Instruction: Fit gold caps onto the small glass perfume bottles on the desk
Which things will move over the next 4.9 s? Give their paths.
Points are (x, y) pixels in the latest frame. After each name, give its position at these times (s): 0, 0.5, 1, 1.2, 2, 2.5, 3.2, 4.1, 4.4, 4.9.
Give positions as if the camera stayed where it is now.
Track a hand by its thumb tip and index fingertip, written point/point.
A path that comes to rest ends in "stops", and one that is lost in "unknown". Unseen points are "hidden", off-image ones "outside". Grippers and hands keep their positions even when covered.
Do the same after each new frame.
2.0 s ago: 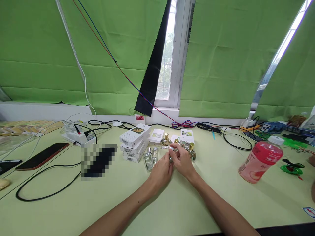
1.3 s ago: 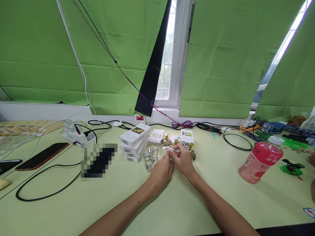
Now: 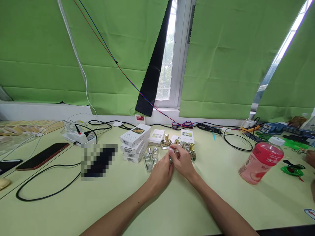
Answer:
right hand: (170, 151)/(169, 149) (169, 150)/(173, 153) (171, 149)/(169, 149) (172, 149)/(168, 151) (169, 150)/(174, 153) (171, 149)/(169, 151) (169, 149)/(175, 153) stops

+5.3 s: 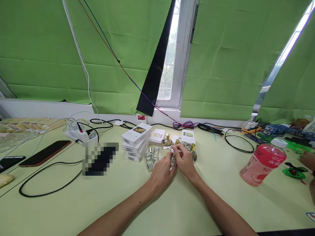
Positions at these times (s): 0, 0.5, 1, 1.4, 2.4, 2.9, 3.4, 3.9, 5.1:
small glass perfume bottle: (173, 160) (172, 161) (172, 161) (171, 158) (173, 156) (173, 156) (174, 155) (173, 152) (177, 146)
left hand: (174, 164)/(173, 157) (173, 164)/(172, 154) (173, 164)/(171, 155) (173, 162)/(168, 151) (174, 164)/(171, 147) (172, 164)/(171, 146) (170, 159)/(171, 150) (170, 163)/(174, 158) (156, 155)/(153, 153)
right hand: (173, 147)/(172, 152) (172, 147)/(172, 153) (172, 149)/(171, 152) (179, 145)/(178, 146) (182, 145)/(180, 148) (180, 145)/(179, 147) (179, 145)/(179, 150) (175, 147)/(177, 156) (169, 153)/(171, 158)

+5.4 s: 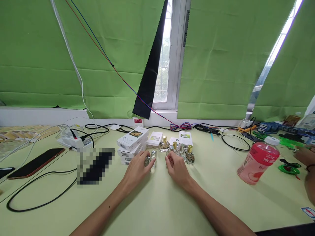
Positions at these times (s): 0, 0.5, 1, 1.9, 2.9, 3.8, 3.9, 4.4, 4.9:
small glass perfume bottle: (147, 161) (147, 161) (148, 161) (151, 165) (156, 165) (159, 164) stops
small glass perfume bottle: (153, 158) (154, 158) (156, 159) (161, 157) (161, 151) stops
left hand: (154, 158)/(151, 158) (155, 158)/(151, 157) (157, 160)/(154, 157) (160, 164)/(157, 163) (161, 169)/(162, 156) (159, 168)/(159, 155) (158, 168)/(159, 155) (149, 164)/(153, 154) (149, 163)/(154, 158)
right hand: (167, 158)/(168, 163) (164, 161)/(164, 165) (164, 161)/(164, 165) (165, 161)/(162, 161) (165, 162)/(163, 162) (163, 158)/(162, 158) (163, 158)/(162, 158) (163, 160)/(162, 157) (162, 164)/(162, 156)

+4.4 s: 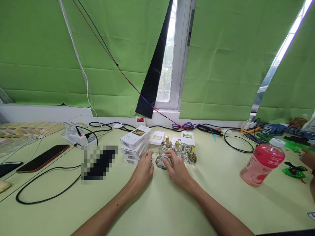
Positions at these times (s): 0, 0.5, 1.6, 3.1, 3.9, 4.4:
left hand: (151, 163)/(155, 153) (151, 162)/(155, 157) (151, 162)/(158, 157) (152, 162)/(157, 160) (152, 157)/(156, 157) (152, 152)/(156, 150)
right hand: (165, 159)/(164, 156) (164, 163)/(164, 155) (164, 165)/(163, 156) (162, 166)/(163, 157) (163, 163)/(163, 156) (166, 156)/(166, 159)

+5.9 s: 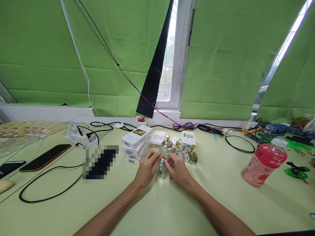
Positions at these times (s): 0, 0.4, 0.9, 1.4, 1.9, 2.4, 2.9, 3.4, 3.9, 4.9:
left hand: (160, 157)/(163, 157) (160, 157)/(163, 155) (159, 158)/(163, 156) (160, 158)/(164, 155) (162, 161)/(166, 158) (162, 161)/(166, 158) (162, 162)/(166, 159) (161, 162)/(165, 160) (161, 165)/(164, 158) (166, 170)/(166, 156)
right hand: (165, 161)/(168, 166) (165, 162)/(168, 167) (166, 161)/(168, 166) (166, 159)/(167, 163) (166, 158)/(168, 163) (166, 158)/(167, 163) (166, 156)/(166, 162) (165, 158)/(161, 157) (164, 159)/(161, 156) (164, 159)/(158, 158)

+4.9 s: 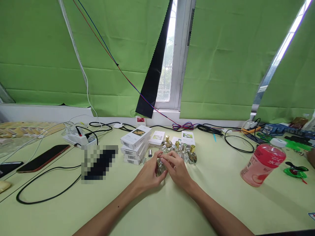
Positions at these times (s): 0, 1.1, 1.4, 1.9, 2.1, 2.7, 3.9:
left hand: (166, 170)/(165, 156) (167, 173)/(168, 158) (169, 172)/(167, 158) (167, 171)/(166, 160) (166, 168)/(166, 161) (167, 166)/(165, 166) (167, 166)/(165, 164)
right hand: (164, 159)/(158, 158) (164, 158)/(161, 159) (164, 158)/(162, 160) (164, 158)/(163, 161) (164, 158)/(163, 161) (164, 158)/(164, 162) (165, 158)/(160, 158)

